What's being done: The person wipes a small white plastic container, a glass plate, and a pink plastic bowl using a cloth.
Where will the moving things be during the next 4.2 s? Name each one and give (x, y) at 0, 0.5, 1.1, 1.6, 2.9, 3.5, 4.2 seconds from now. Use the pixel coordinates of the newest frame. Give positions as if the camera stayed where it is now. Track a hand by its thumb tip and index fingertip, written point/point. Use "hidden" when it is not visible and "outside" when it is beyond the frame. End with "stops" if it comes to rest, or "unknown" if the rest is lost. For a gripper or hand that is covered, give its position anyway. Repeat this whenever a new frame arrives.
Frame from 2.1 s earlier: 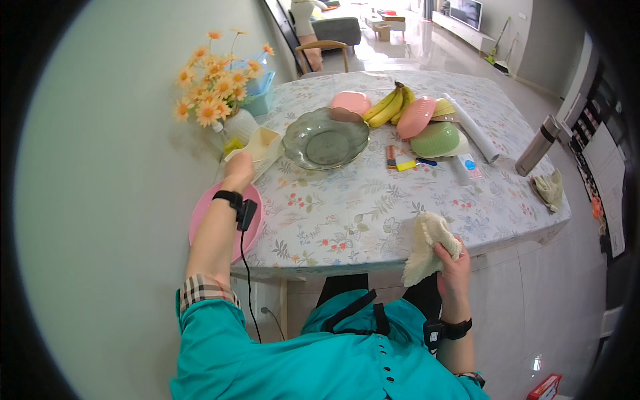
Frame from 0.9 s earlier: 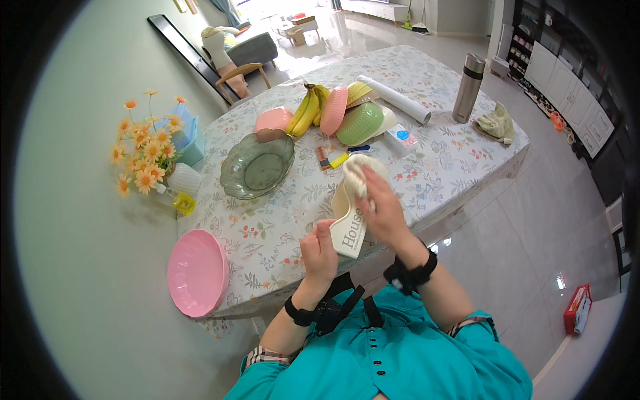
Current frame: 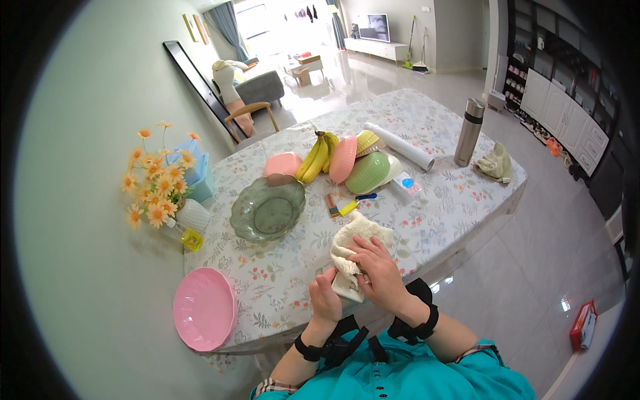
white plastic container: (352, 272) (361, 282) (367, 268) (367, 266) (333, 277) (336, 266) (326, 270)
cream cleaning cloth: (355, 243) (367, 264) (357, 275) (351, 292) (354, 272) (361, 269) (352, 251)
left hand: (315, 277)/(343, 266) (333, 282)/(343, 290) (327, 283)/(342, 293) (327, 280)/(343, 291) (341, 294)/(326, 291) (351, 295)/(341, 289) (347, 282)/(340, 282)
right hand: (358, 274)/(348, 258) (363, 298)/(357, 286) (349, 309)/(352, 291) (347, 301)/(342, 287) (366, 279)/(356, 270) (370, 260)/(362, 251) (367, 249)/(364, 241)

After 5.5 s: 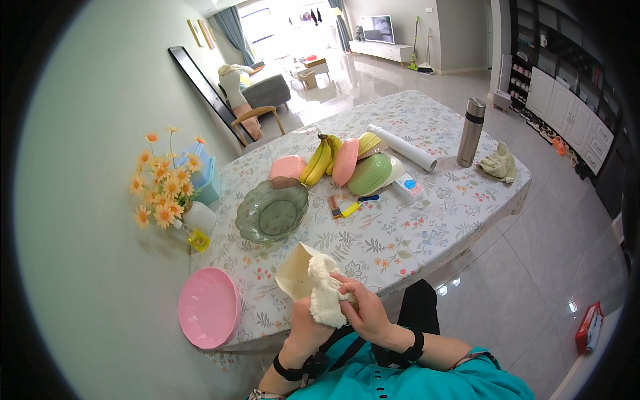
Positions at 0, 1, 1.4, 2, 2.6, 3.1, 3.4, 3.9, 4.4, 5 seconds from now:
white plastic container: (300, 273) (324, 294) (320, 281) (320, 275) (320, 270) (316, 270) (320, 288) (325, 263) (342, 257) (368, 257)
cream cleaning cloth: (327, 290) (330, 277) (331, 240) (314, 268) (306, 301) (332, 286) (320, 246) (347, 281) (390, 257) (342, 281)
left hand: (344, 311)/(341, 299) (325, 306)/(316, 318) (298, 295)/(304, 310) (275, 287)/(299, 274) (275, 287)/(305, 276) (276, 287)/(299, 277) (282, 290)/(304, 280) (295, 285)/(314, 276) (353, 291)/(342, 288) (352, 300)/(323, 252)
right hand: (339, 300)/(342, 290) (346, 276)/(343, 267) (341, 251)/(335, 240) (324, 290)/(314, 267) (322, 322)/(311, 305) (340, 305)/(329, 288) (330, 262)/(324, 240) (351, 294)/(347, 276) (388, 276)/(383, 259) (358, 280)/(358, 277)

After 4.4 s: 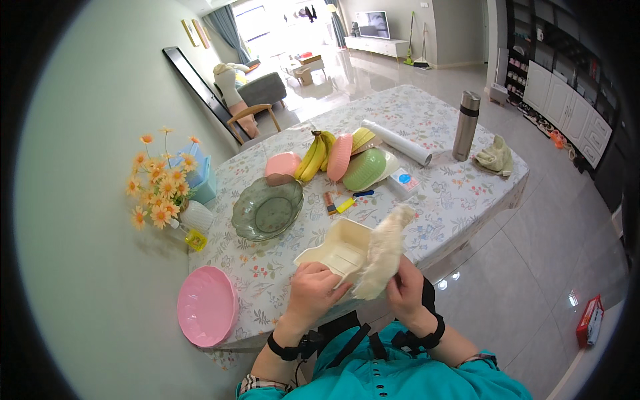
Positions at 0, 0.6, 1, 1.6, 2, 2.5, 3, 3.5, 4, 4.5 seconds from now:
white plastic container: (336, 253) (362, 253) (369, 253) (350, 251) (343, 254) (350, 256) (340, 249) (333, 252) (345, 264) (352, 269)
cream cleaning cloth: (384, 252) (337, 277) (335, 272) (340, 294) (352, 265) (349, 286) (356, 268) (327, 297) (343, 315) (353, 314)
left hand: (348, 287)/(337, 285) (347, 297)/(318, 249) (359, 293)/(341, 262) (330, 285)/(325, 256) (339, 294)/(318, 257) (339, 294)/(322, 259) (343, 279)/(306, 238) (307, 287)/(332, 278) (315, 294)/(337, 278) (328, 294)/(343, 281)
right hand: (383, 271)/(377, 255) (352, 276)/(353, 273) (343, 283)/(341, 275) (361, 300)/(351, 296) (364, 276)/(361, 271) (359, 301)/(346, 289) (367, 283)/(362, 276) (336, 321)/(320, 304) (353, 313)/(339, 303) (354, 307)/(341, 298)

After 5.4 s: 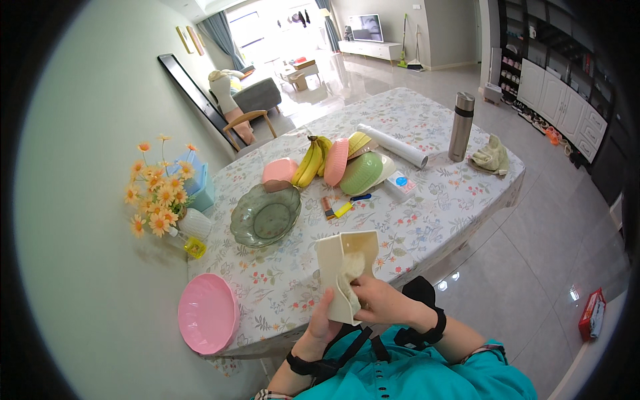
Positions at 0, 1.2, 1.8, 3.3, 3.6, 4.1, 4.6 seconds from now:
white plastic container: (344, 272) (350, 276) (346, 268) (323, 268) (319, 267) (292, 274) (207, 249)
cream cleaning cloth: (352, 275) (361, 264) (359, 281) (364, 289) (368, 272) (338, 280) (354, 250)
left hand: (327, 287)/(348, 279) (341, 290)/(352, 281) (336, 289)/(345, 276) (307, 284)/(323, 269) (299, 279)/(326, 269) (286, 281)/(275, 270) (195, 258)/(199, 253)
right hand: (350, 309)/(343, 294) (357, 280)/(358, 265) (345, 298)/(340, 283) (375, 314)/(369, 300) (372, 287)/(369, 272) (345, 294)/(339, 285) (362, 249)/(362, 242)

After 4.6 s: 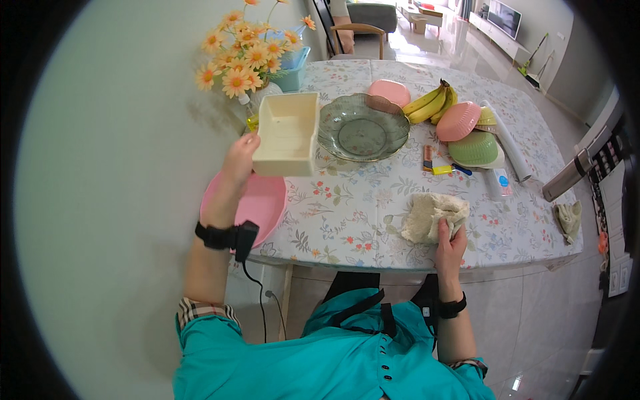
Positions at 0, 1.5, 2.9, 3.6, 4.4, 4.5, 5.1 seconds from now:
white plastic container: (287, 134) (323, 140) stops
cream cleaning cloth: (433, 217) (455, 221) (472, 235) (465, 226) (426, 215) (427, 218) (421, 226)
green glass plate: (363, 128) (363, 128) (388, 172) (452, 232) (448, 231) (445, 229) (437, 227)
left hand: (259, 137)/(265, 133) (367, 101)/(362, 87) (358, 195)/(356, 193) (404, 225)/(404, 197) stops
right hand: (442, 221)/(443, 213) (464, 226)/(473, 214) (484, 239)/(491, 228) (454, 239)/(470, 229) (412, 234)/(423, 211) (411, 239)/(422, 216) outside

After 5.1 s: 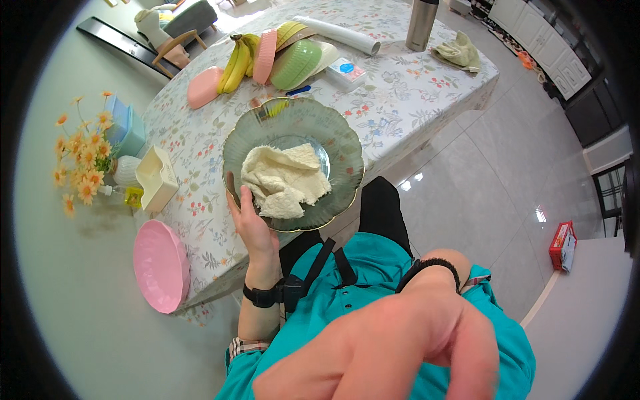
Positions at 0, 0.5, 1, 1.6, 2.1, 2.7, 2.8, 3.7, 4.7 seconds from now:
cream cleaning cloth: (277, 174) (284, 180) (281, 178) (311, 133) (297, 194) (285, 231) (290, 233) (296, 195) (301, 177)
green glass plate: (294, 162) (293, 163) (293, 162) (293, 164) (281, 163) (279, 161) (280, 159) (282, 158) (288, 150)
right hand: outside outside (298, 205)/(296, 185) (306, 147)/(305, 123) (302, 200)/(301, 189) (290, 233)/(280, 218) (292, 238)/(284, 223) (299, 203)/(291, 195) (306, 176)/(302, 169)

